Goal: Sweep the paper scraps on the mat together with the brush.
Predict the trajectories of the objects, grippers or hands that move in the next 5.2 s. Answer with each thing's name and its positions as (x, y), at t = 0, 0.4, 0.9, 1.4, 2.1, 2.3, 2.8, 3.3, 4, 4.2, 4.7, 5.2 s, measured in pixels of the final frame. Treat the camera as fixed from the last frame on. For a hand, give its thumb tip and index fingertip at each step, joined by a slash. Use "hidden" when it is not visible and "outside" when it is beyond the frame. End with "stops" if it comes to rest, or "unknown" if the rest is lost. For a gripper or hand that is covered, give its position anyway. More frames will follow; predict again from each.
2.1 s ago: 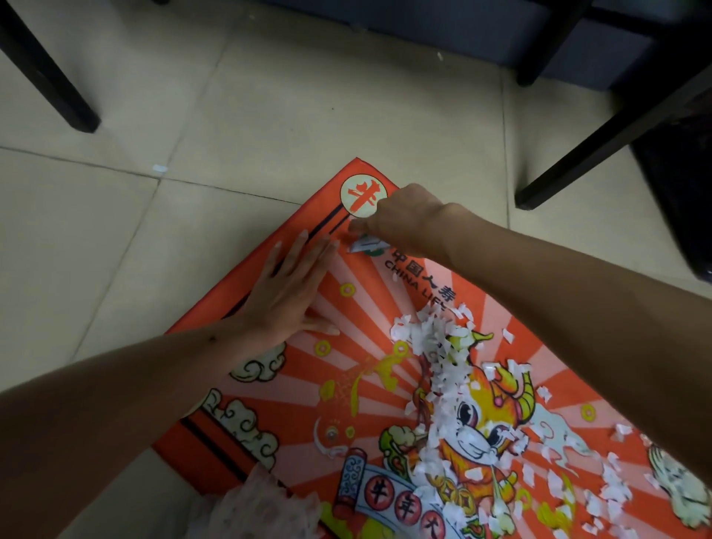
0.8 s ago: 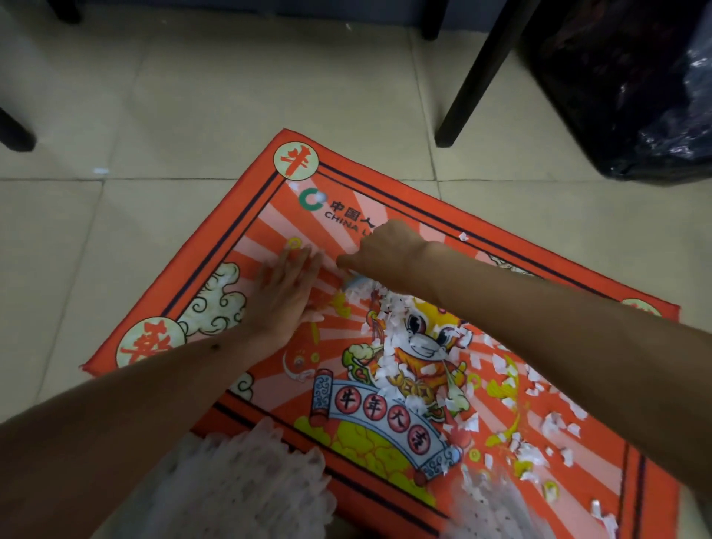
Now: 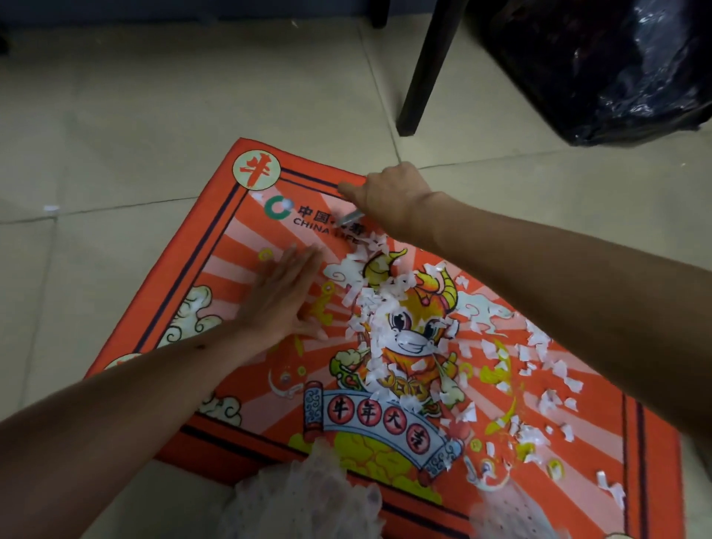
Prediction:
small blue-grey hand brush: (352, 219) (364, 245) (377, 257) (382, 242) (466, 192) (452, 199) (424, 244) (444, 236) (411, 260) (430, 250) (375, 201) (339, 204)
white paper scraps: (423, 339) (423, 344) (424, 346) (423, 342) (428, 337) (428, 337) (428, 335) (431, 338) (436, 343) (438, 342) (433, 337) (423, 336)
left hand: (331, 337)/(319, 247) (330, 338)/(321, 246) (329, 339)/(329, 248) (333, 333)/(340, 237) (326, 322)/(353, 232) (335, 317)/(361, 229) (305, 314)/(358, 245) (300, 308)/(364, 249) (307, 314)/(372, 253) (312, 325)/(376, 258) (318, 312)/(351, 241) (314, 311)/(333, 234)
right hand: (363, 205)/(337, 168) (377, 220)/(334, 201) (394, 222)/(344, 204) (399, 222)/(355, 203) (483, 165)/(444, 140) (465, 172)/(431, 152) (420, 229)/(389, 209) (438, 206)/(408, 180) (424, 243)/(384, 210) (449, 236)/(407, 197) (401, 188)/(373, 154) (340, 196)/(327, 163)

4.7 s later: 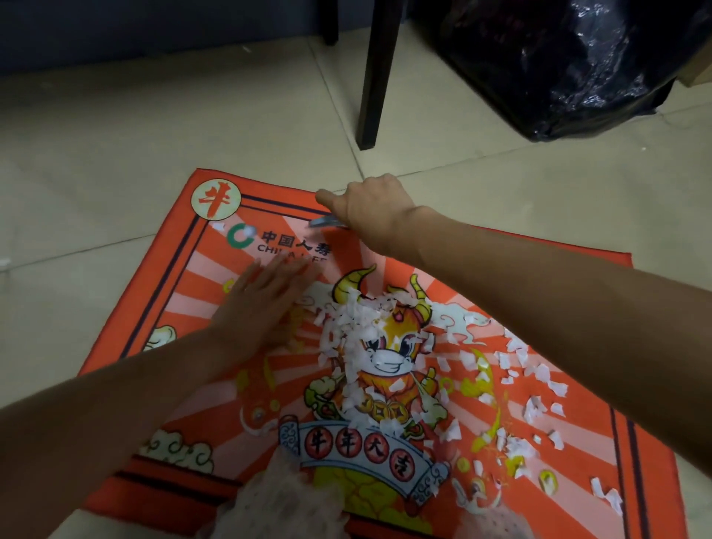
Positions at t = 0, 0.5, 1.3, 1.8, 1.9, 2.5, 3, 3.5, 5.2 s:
small blue-grey hand brush: (329, 222) (297, 227) (347, 297) (381, 276) (399, 272) (543, 259) (559, 269) (502, 291) hidden
white paper scraps: (403, 358) (396, 355) (397, 361) (409, 363) (411, 365) (424, 369) (437, 370) (449, 369) hidden
left hand: (289, 340)/(313, 265) (284, 340)/(293, 259) (285, 340)/(306, 272) (290, 326)/(329, 267) (291, 310)/(343, 260) (422, 305)/(453, 259) (469, 363)/(494, 286) (443, 365)/(463, 275) unknown
right hand: (354, 207)/(321, 176) (297, 220)/(281, 188) (353, 266)/(308, 254) (399, 254)/(349, 222) (422, 248)/(368, 216) (587, 249)/(551, 212) (585, 258)/(559, 229) (525, 274)/(490, 237) unknown

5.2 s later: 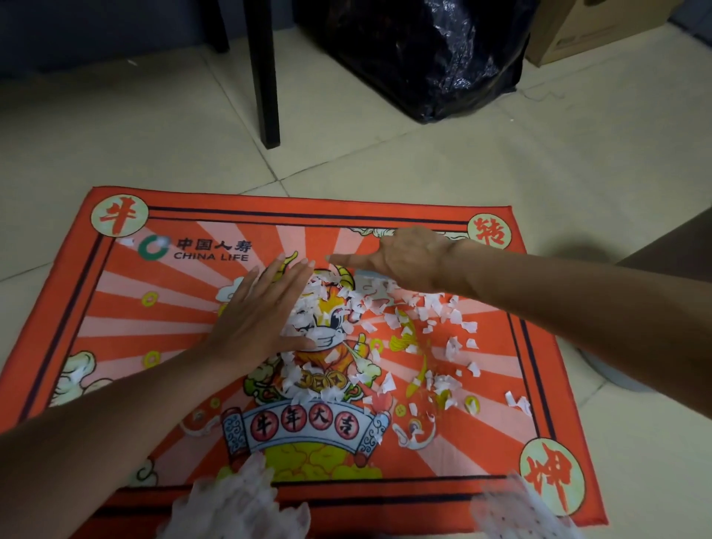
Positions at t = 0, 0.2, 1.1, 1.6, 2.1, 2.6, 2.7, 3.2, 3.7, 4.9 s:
small blue-grey hand brush: hidden (383, 255) (363, 287) (404, 253) (441, 222) (429, 237) (427, 241) (414, 257) (461, 264) (421, 249)
white paper scraps: hidden (358, 329) (356, 336) (361, 347) (374, 338) (376, 339) (376, 339) (381, 336) (378, 334) (375, 337)

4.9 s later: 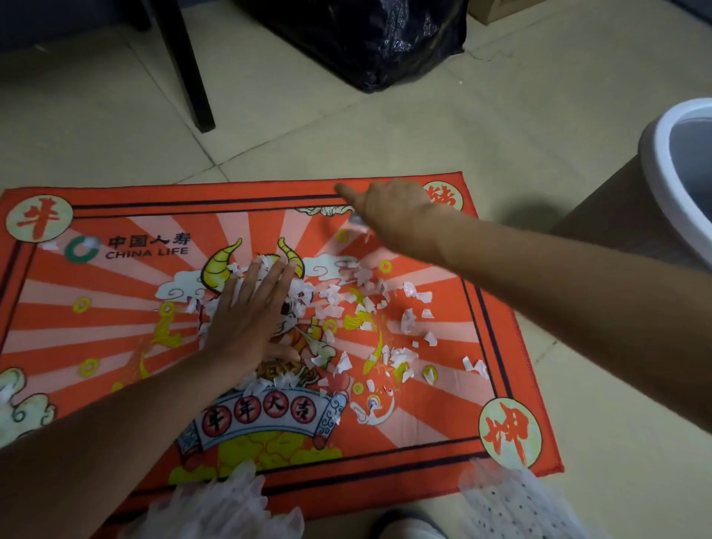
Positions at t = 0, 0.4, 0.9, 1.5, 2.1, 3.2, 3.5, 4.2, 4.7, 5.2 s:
small blue-grey hand brush: (359, 222) hidden hidden hidden (328, 217) (305, 274) (354, 219) (351, 218) (349, 254) (351, 204)
white paper scraps: (320, 318) (321, 320) (294, 318) (285, 322) (300, 324) (307, 322) (314, 322) stops
left hand: (309, 357)/(285, 261) (279, 365)/(261, 262) (268, 353)/(219, 263) (223, 403)/(222, 278) (238, 381)/(242, 269) (253, 360)/(267, 263) (247, 358)/(271, 263) (248, 357)/(268, 263) (249, 357)/(276, 263) (256, 339)/(300, 259)
right hand: (382, 212)/(335, 163) (375, 234)/(321, 201) (327, 271)/(264, 235) (326, 274)/(262, 237) (365, 220)/(314, 173) (338, 262)/(284, 218) (387, 224)/(349, 183) (365, 193)/(335, 165) (353, 227)/(311, 207) (373, 190)/(346, 159)

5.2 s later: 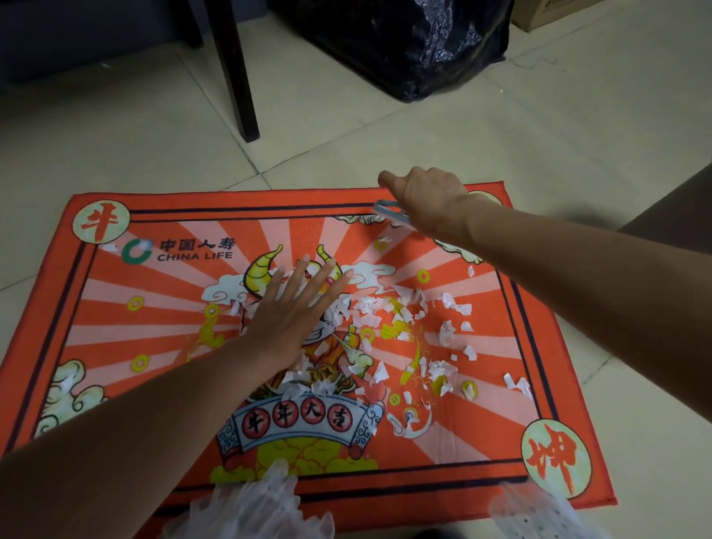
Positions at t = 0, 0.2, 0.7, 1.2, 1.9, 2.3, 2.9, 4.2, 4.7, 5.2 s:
small blue-grey hand brush: (393, 213) (392, 221) (376, 266) (376, 258) (369, 266) (357, 285) (507, 262) (465, 268) (457, 275) (394, 277)
left hand: (294, 344)/(341, 266) (297, 325)/(345, 258) (296, 328)/(340, 261) (299, 332)/(338, 260) (302, 333)/(335, 260) (299, 321)/(335, 261) (287, 348)/(342, 273) (281, 318)/(344, 274) (280, 326)/(341, 275) (298, 334)/(350, 272)
right hand: (416, 200)/(390, 168) (405, 206)/(383, 177) (389, 241)/(337, 227) (419, 238)/(335, 207) (399, 251)/(343, 219) (396, 281)/(333, 234) (508, 238)/(494, 201) (464, 227)/(446, 209) (451, 244)/(432, 217) (392, 235)/(371, 207)

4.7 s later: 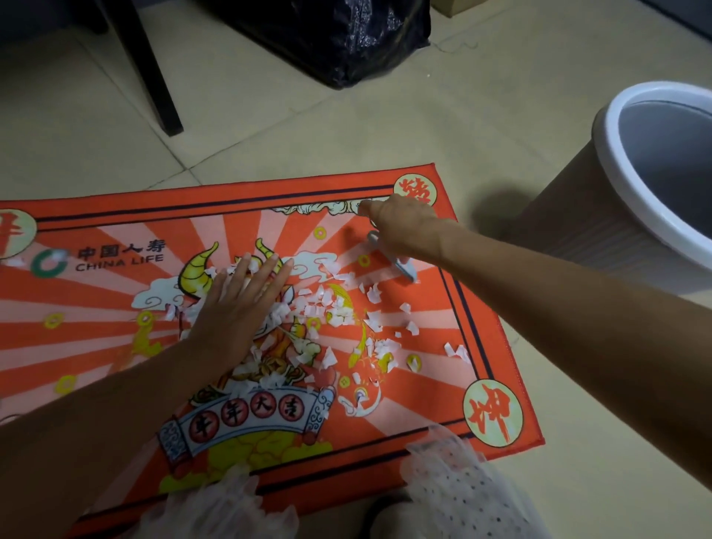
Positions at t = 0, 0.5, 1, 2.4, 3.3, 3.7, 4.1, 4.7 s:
small blue-grey hand brush: (393, 256) (331, 264) (401, 252) (375, 237) (358, 259) (336, 273) (428, 273) hidden
white paper scraps: (303, 317) (298, 316) (299, 313) (301, 312) (303, 314) (301, 316) (293, 319) (272, 321)
left hand: (223, 326)/(281, 267) (243, 332)/(288, 263) (302, 342)/(302, 257) (305, 347)/(299, 252) (299, 343)/(301, 255) (298, 347)/(296, 258) (320, 359)/(324, 265) (324, 364)/(324, 271)
right hand: (383, 226)/(364, 202) (323, 222)/(301, 196) (394, 222)/(370, 195) (387, 209)/(362, 180) (346, 233)/(323, 204) (330, 236)/(309, 215) (425, 244)/(405, 213) (368, 286)/(349, 246)

